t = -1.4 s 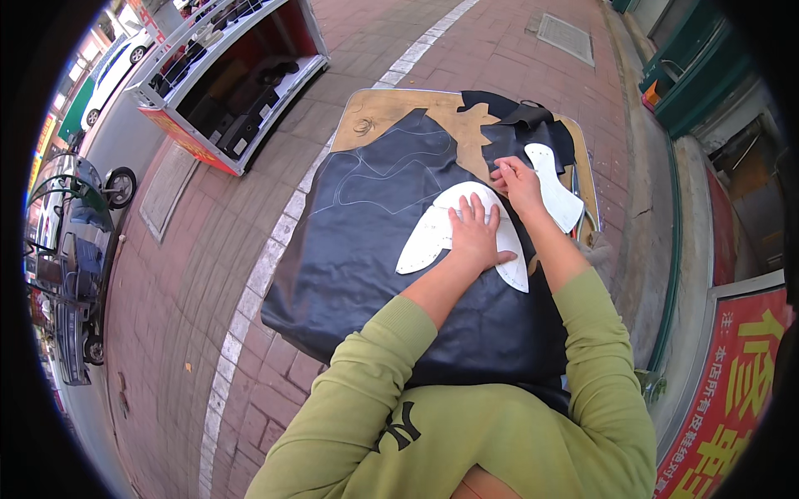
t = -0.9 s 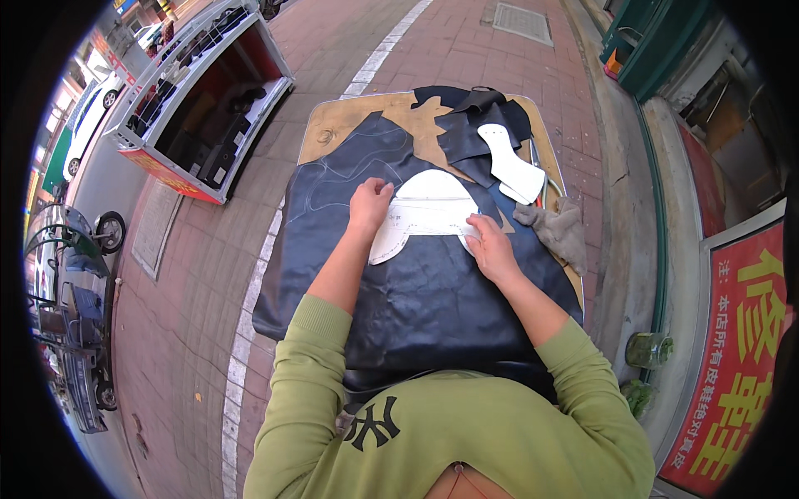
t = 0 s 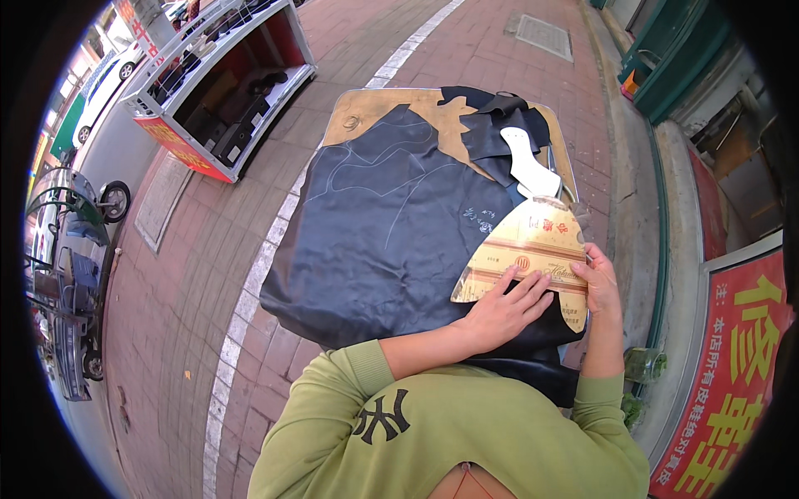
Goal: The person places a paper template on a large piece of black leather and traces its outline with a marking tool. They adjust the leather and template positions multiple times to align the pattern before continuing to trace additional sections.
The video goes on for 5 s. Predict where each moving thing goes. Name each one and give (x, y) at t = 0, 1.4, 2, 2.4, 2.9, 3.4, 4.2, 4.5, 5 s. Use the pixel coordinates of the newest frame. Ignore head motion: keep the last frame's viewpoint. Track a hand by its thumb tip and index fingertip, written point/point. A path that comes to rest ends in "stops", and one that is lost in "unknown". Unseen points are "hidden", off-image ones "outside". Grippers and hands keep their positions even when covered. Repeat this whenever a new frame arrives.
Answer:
arch-shaped paper shoe template: (531, 249) (454, 205) stops
thin silver marking pen: hidden (497, 200) (497, 201) (495, 202) (516, 236) (506, 274) (511, 277) stops
left hand: (524, 317)/(551, 292) (472, 248)/(468, 213) (469, 233)/(463, 204) (468, 231)/(463, 202) (474, 225)/(468, 198) unknown
right hand: (569, 263)/(570, 246) (492, 204)/(491, 189) (490, 203)/(490, 192) (491, 202)/(490, 191) (505, 229)/(508, 215) (504, 265)/(501, 255) (508, 262)/(506, 261) stops

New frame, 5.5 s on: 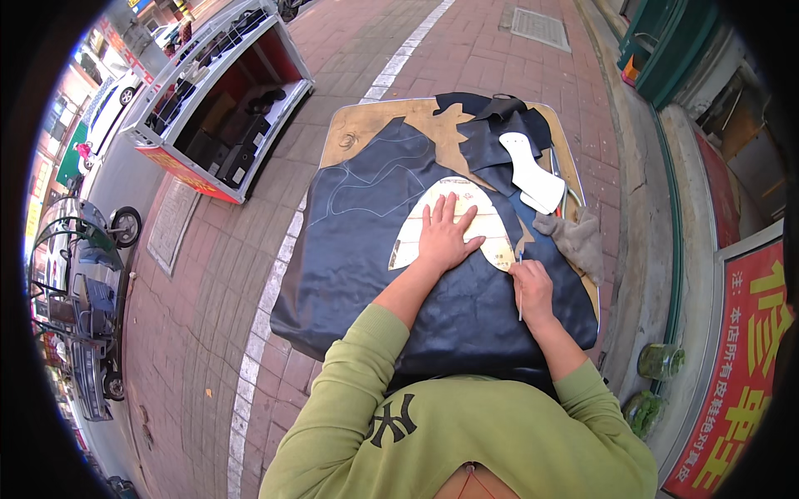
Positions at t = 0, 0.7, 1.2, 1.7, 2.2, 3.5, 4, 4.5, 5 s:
arch-shaped paper shoe template: (452, 216) (453, 217) (454, 218) (454, 217) (457, 217) (488, 239) (493, 240) (500, 239) (473, 250)
thin silver marking pen: (521, 289) (521, 287) (509, 256) (539, 254) (563, 252) hidden hidden hidden hidden
grey cloth rag: (574, 238) (574, 238) (574, 238) (574, 238) (564, 223) (456, 216) (457, 214) (461, 215) (490, 197)
right hand: (515, 273)/(514, 273) (516, 274)/(514, 272) (499, 251)/(493, 239) (476, 171)/(472, 165) (556, 237)/(556, 226) (416, 247)/(406, 239) (419, 252)/(406, 245) (409, 252)/(405, 246) (450, 208)/(447, 201)

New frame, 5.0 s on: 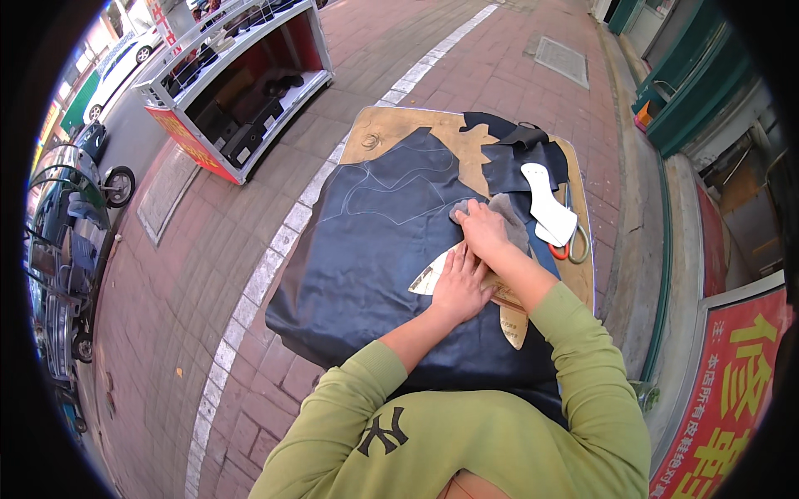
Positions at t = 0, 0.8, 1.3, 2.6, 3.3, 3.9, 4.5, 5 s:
arch-shaped paper shoe template: (481, 271) (477, 259) (475, 251) (468, 235) stops
thin silver marking pen: hidden (543, 310) (521, 280) (514, 293) (522, 294) (526, 308) stops
grey cloth rag: (502, 221) (555, 206) stops
right hand: (465, 226)/(462, 219) (537, 306)/(541, 303) (519, 297)/(528, 286) (512, 273)/(512, 268) (512, 283)/(516, 276) (519, 298)/(520, 289) stops

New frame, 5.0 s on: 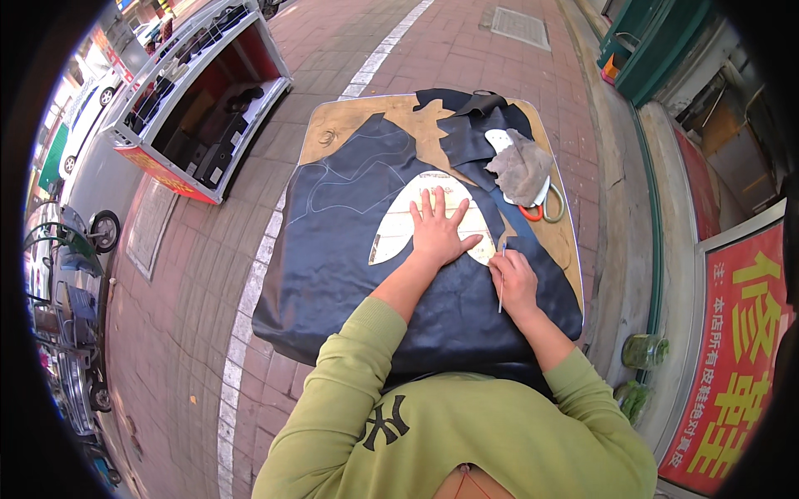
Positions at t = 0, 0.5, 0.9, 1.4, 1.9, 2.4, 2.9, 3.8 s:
thin silver marking pen: (502, 281) (504, 281) (469, 242) (432, 203) (432, 202) (433, 201) (434, 210) hidden
right hand: (492, 266)/(494, 263) (497, 264)/(498, 258) (466, 217)/(465, 199) (456, 215)/(452, 195) (458, 214)/(454, 195) (458, 214)/(456, 196) (442, 226)/(446, 209) (436, 212)/(431, 202)

